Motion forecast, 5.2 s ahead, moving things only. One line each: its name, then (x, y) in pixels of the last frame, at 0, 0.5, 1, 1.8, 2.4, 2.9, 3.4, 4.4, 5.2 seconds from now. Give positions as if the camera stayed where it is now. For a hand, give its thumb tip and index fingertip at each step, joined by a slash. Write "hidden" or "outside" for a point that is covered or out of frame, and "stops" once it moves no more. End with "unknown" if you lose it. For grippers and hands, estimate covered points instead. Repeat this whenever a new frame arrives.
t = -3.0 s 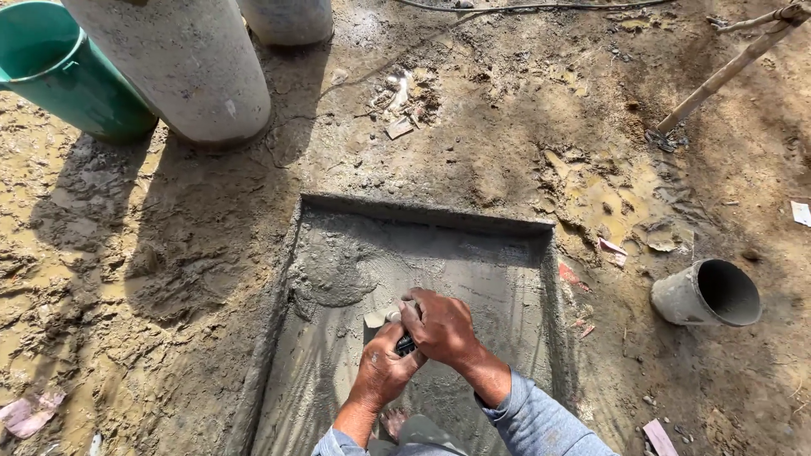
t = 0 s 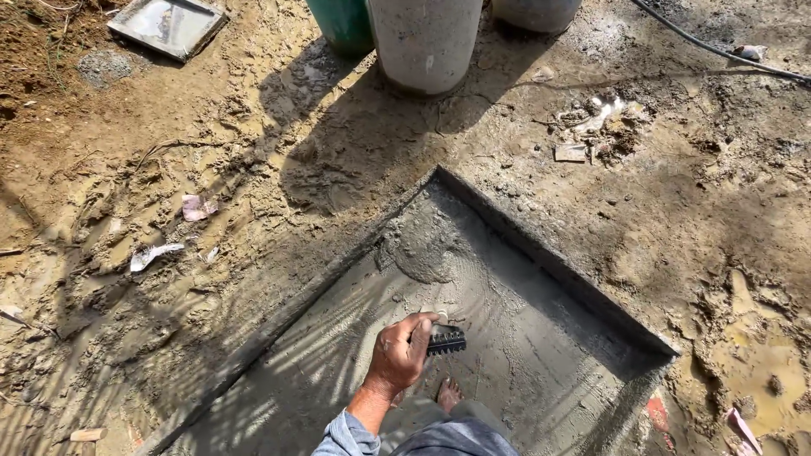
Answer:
shovel with wooden shaft and black D-handle: (440, 334) (406, 324) (389, 312) (409, 312) (411, 310) (404, 313) (407, 313) (411, 312) (403, 316)
left hand: (429, 323)/(436, 319) (365, 317)/(375, 312) (314, 307)/(327, 299) (324, 298)/(333, 286) (328, 297)/(340, 292) (327, 300)/(340, 294) (330, 299)/(341, 294) (336, 294)/(348, 288) (339, 311)/(351, 309)

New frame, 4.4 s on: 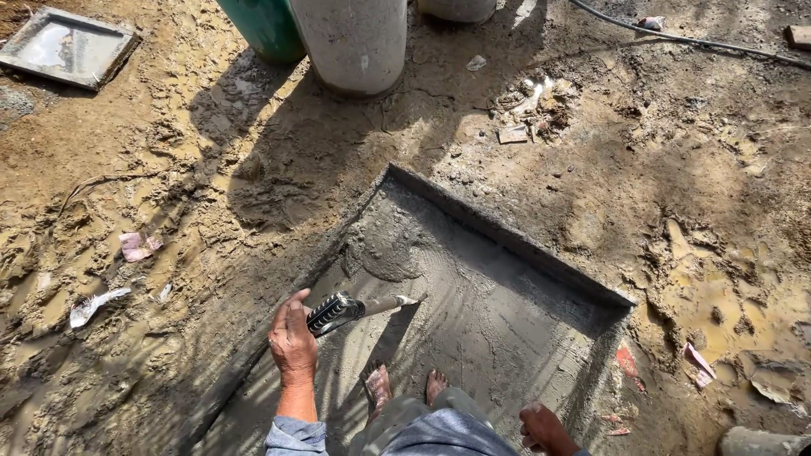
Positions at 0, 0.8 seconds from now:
left hand: (294, 300)/(307, 292) (300, 317)/(314, 313)
right hand: (522, 411)/(523, 418) (497, 385)/(500, 397)

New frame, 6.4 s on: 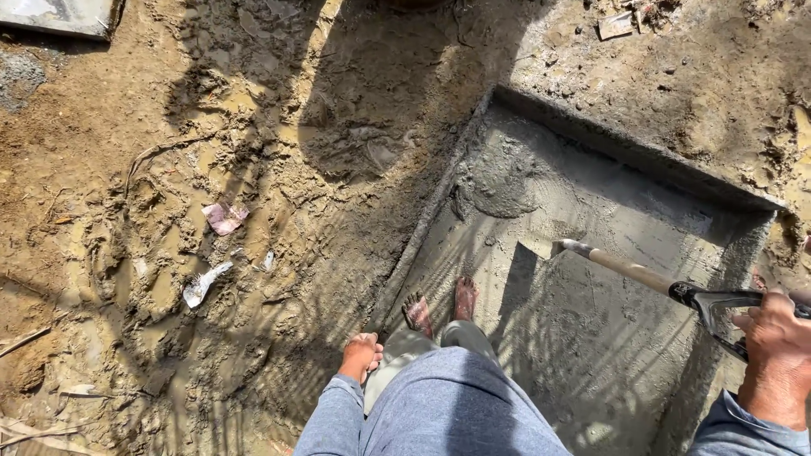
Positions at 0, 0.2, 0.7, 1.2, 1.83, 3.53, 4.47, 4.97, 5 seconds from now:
shovel with wooden shaft and black D-handle: (617, 265) (607, 257) (596, 265) (616, 283) (609, 259) (518, 290) (538, 216) (544, 289) (539, 296)
left hand: (374, 337)/(379, 341) (374, 333)/(377, 338) (378, 330)/(385, 334) (387, 316)/(391, 322) (415, 262)/(413, 272) (530, 298)/(516, 297) (578, 219)/(574, 221) (557, 305)/(543, 306) (554, 314)/(540, 316)
right hand: (776, 270)/(789, 262) (754, 299)/(766, 290) (720, 303)/(735, 303) (711, 323)/(726, 326) (655, 313)/(672, 317) unknown

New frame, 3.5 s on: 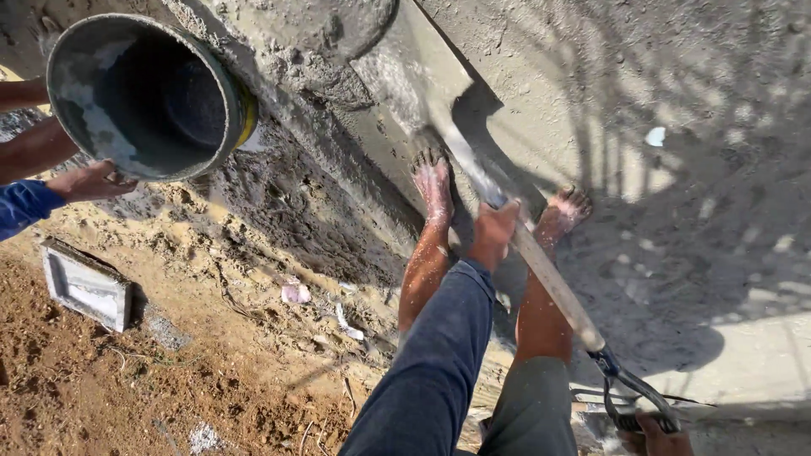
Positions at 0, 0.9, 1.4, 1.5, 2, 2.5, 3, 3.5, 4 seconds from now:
shovel with wooden shaft and black D-handle: (497, 203) (347, 201) (468, 254) (473, 265) (433, 245) (380, 203) (346, 230) (343, 252) (499, 219)
left hand: (516, 203)/(508, 205) (358, 182)/(360, 185) (496, 269)/(489, 272) (506, 281)/(500, 284) (460, 249)/(463, 251) (407, 191)/(409, 197) (368, 223)/(365, 219) (370, 251)/(372, 255) (523, 222)/(511, 227)

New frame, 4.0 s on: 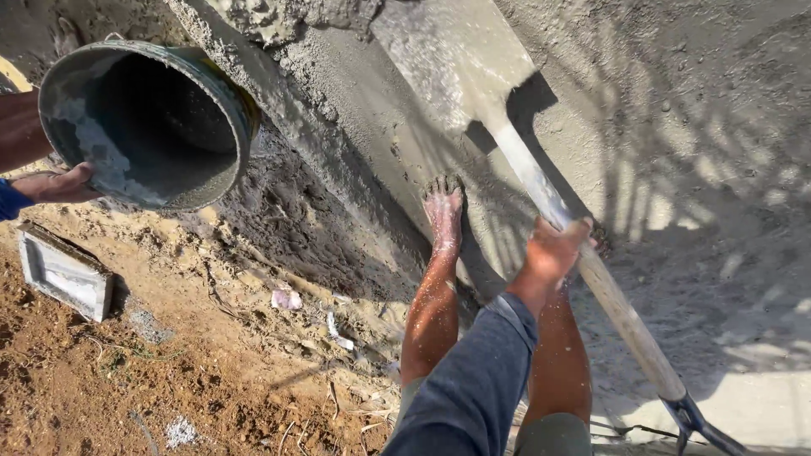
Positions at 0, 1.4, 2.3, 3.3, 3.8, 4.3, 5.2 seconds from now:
shovel with wooden shaft and black D-handle: (555, 213) (340, 237) (398, 138) (389, 177) (470, 212) (606, 142) (411, 123)
left hand: (581, 221)/(567, 224) (351, 219)/(362, 229) (421, 131)/(422, 137) (414, 169)/(421, 167) (505, 215)/(499, 216) (644, 151)/(626, 151) (435, 97)/(438, 100)
right hand: (739, 417)/(733, 419) (614, 426)/(620, 405) (558, 338)/(554, 338) (696, 391)/(688, 381) unknown

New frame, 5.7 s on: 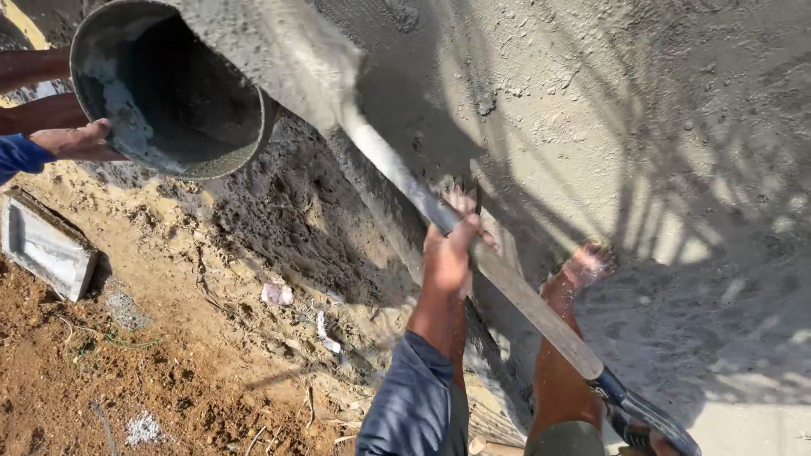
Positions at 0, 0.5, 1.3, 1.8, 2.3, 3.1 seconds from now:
shovel with wooden shaft and black D-handle: (437, 213) (439, 124) (385, 147) (416, 177) (564, 109) (463, 99)
left hand: (466, 218)/(462, 213) (472, 123)/(466, 131) (417, 136)/(414, 136) (446, 177)/(451, 182) (608, 106)/(602, 119) (501, 90)/(503, 100)

